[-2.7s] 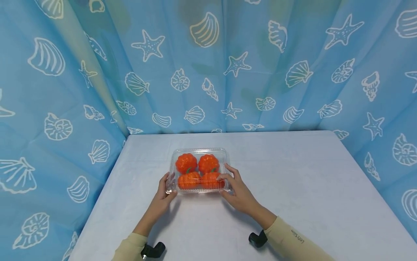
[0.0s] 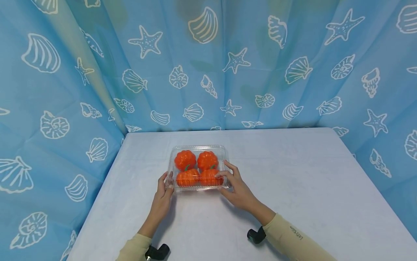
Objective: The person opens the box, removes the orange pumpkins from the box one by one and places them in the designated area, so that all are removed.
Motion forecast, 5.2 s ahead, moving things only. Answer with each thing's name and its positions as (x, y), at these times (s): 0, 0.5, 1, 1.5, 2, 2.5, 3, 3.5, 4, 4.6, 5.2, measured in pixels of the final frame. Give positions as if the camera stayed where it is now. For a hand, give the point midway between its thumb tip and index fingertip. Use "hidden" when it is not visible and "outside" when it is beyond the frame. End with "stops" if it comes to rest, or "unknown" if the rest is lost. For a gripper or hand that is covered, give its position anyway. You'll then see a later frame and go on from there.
right hand: (220, 180) (220, 179) (220, 179) (220, 179) (220, 178) (221, 178) (221, 177) (222, 176) (223, 175) stops

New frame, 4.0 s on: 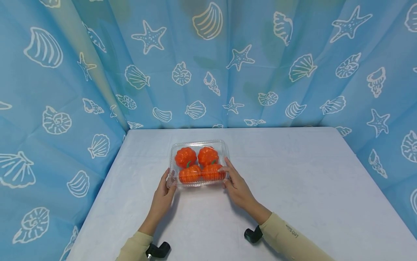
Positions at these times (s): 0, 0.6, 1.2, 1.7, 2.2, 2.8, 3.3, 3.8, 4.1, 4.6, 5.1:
right hand: (225, 173) (226, 173) (227, 172) (227, 172) (228, 170) (228, 170) (231, 173) (231, 174) (231, 172) (232, 165) (231, 152)

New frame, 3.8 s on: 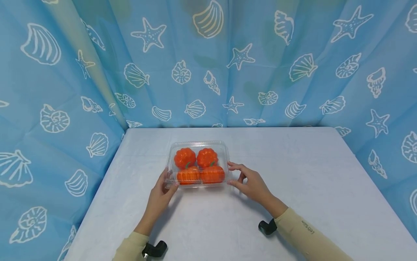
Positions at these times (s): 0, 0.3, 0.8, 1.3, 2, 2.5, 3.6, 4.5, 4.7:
clear plastic clamshell box: (198, 165) (198, 165) (198, 165) (198, 164) (198, 161) (199, 159) (199, 156) stops
right hand: (230, 174) (231, 171) (232, 164) (231, 152) (230, 136) (229, 127) (229, 116) (229, 119) (229, 124)

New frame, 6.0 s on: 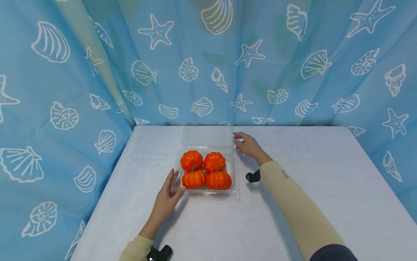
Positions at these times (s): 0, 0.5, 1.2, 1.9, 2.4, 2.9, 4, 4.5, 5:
small orange pumpkin: (219, 181) (219, 181) (219, 181) (219, 181) (219, 181) (220, 181) (223, 177) (237, 162) (252, 154)
right hand: (236, 137) (238, 137) (239, 142) (231, 162) (226, 173) (222, 177) (227, 174) (241, 161) (256, 154)

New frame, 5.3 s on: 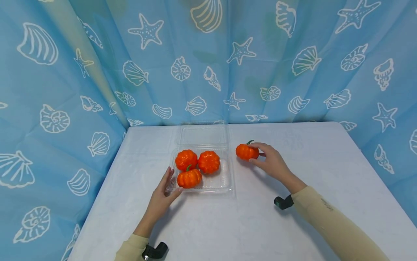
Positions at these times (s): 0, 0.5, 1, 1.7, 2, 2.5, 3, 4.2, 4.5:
right hand: (251, 152) (250, 154) (251, 155) (251, 157) (251, 156) (239, 155) (222, 159) (194, 174) (195, 175)

